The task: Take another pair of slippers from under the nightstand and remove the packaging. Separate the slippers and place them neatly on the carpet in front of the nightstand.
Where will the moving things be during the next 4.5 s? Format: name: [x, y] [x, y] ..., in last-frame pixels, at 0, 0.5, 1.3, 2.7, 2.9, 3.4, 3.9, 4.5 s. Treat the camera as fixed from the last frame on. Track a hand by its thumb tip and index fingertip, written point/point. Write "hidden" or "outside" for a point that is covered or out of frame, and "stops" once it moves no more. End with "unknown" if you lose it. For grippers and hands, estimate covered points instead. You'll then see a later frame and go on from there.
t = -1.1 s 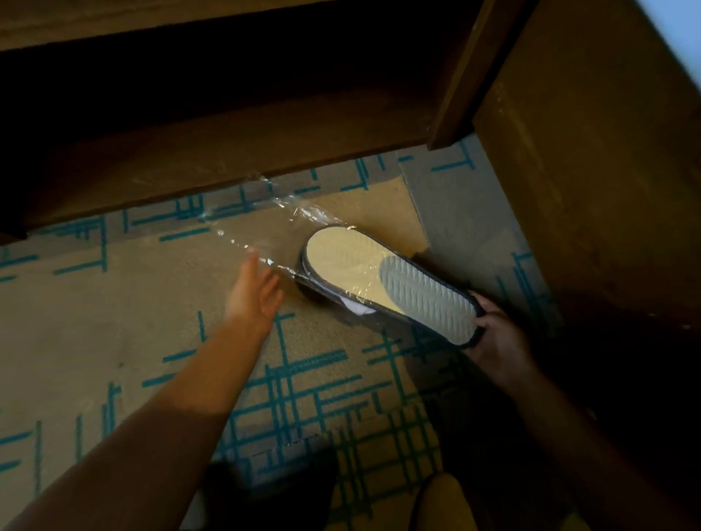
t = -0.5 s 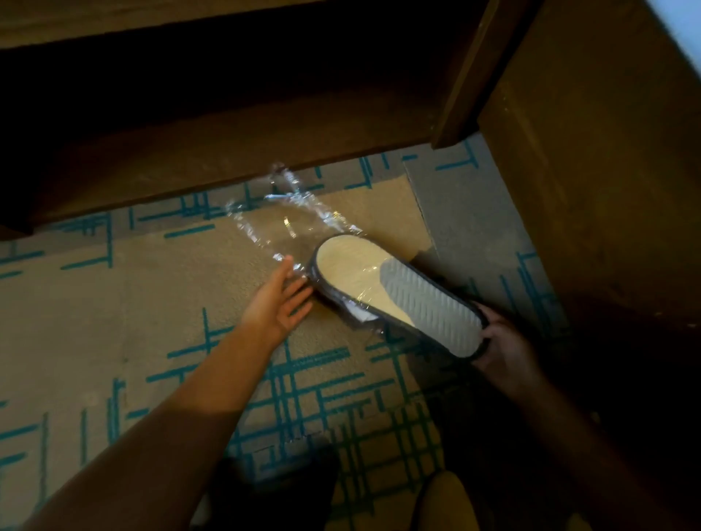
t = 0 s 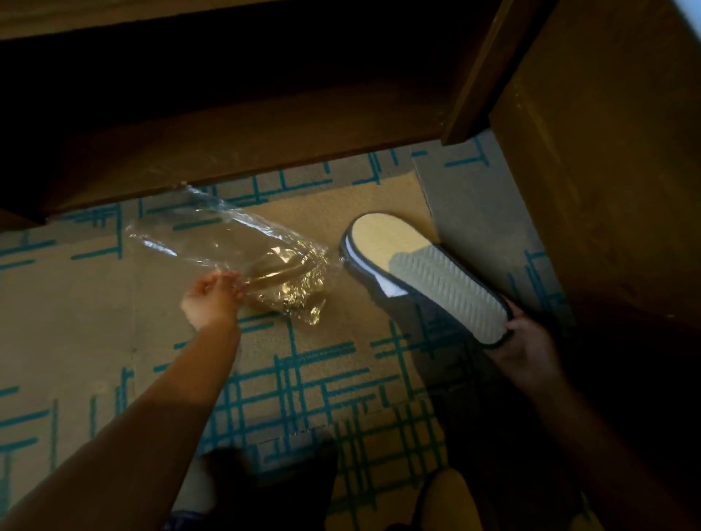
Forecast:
clear plastic bag: [235, 254] [226, 223] stops
white slipper with grey trim: [427, 276] [409, 247] [373, 236] [371, 284] [376, 288] [376, 288] [410, 248] [419, 249]
white slipper with grey trim: [392, 288] [369, 252] [407, 236] [434, 235] [424, 230] [338, 249] [326, 305] [398, 347]
left hand: [230, 278]/[226, 274] [304, 318]/[291, 278] [399, 259]/[383, 263] [391, 344]/[392, 344] [363, 302]/[374, 312] [260, 228]/[259, 224] [247, 294]/[247, 287] [337, 381]/[346, 319]
right hand: [489, 313]/[487, 291] [475, 302]/[469, 266] [414, 298]/[427, 252] [478, 291]/[478, 274] [478, 287]/[475, 270] [449, 287]/[446, 271] [448, 288]/[436, 251] [392, 291]/[379, 253]

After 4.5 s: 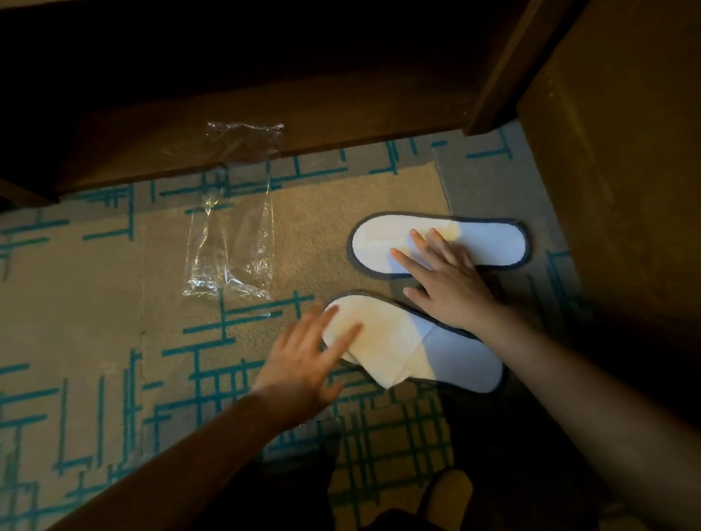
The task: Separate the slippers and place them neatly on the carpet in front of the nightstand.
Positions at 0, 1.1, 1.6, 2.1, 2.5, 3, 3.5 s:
white slipper with grey trim: [412, 345] [451, 326] [451, 322] [440, 315] [452, 309] stops
left hand: [345, 375]/[357, 312] [376, 311]/[384, 270] [377, 324]/[374, 266] [376, 334]/[375, 268] [372, 358]/[376, 282] [385, 341]/[395, 267] [399, 329]/[409, 258]
right hand: [405, 286]/[393, 245] [450, 362]/[446, 337] [413, 359]/[419, 307] [410, 353]/[402, 304] [407, 333]/[408, 277] [422, 317]/[425, 265] [436, 308]/[441, 256]

